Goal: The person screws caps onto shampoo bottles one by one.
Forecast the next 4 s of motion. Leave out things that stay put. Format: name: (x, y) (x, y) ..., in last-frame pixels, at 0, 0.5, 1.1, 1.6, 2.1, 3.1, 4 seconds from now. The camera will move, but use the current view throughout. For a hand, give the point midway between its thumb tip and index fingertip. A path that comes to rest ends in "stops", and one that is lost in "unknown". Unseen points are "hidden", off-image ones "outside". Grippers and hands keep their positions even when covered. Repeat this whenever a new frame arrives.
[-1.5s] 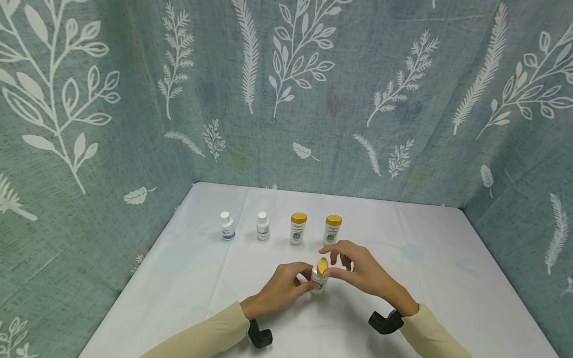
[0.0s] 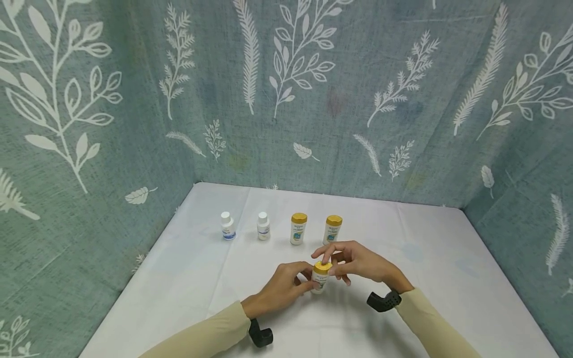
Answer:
small white bottle: (320, 281) (320, 281) (320, 281) (321, 282) (323, 282) (343, 262) (371, 238)
yellow bottle cap: (322, 267) (323, 265) (324, 268) (324, 271) (326, 268) (346, 248) (375, 226)
left hand: (308, 279) (307, 281) (309, 278) (309, 282) (310, 281) (332, 261) (358, 235)
right hand: (316, 269) (307, 267) (310, 266) (312, 272) (313, 271) (333, 251) (364, 228)

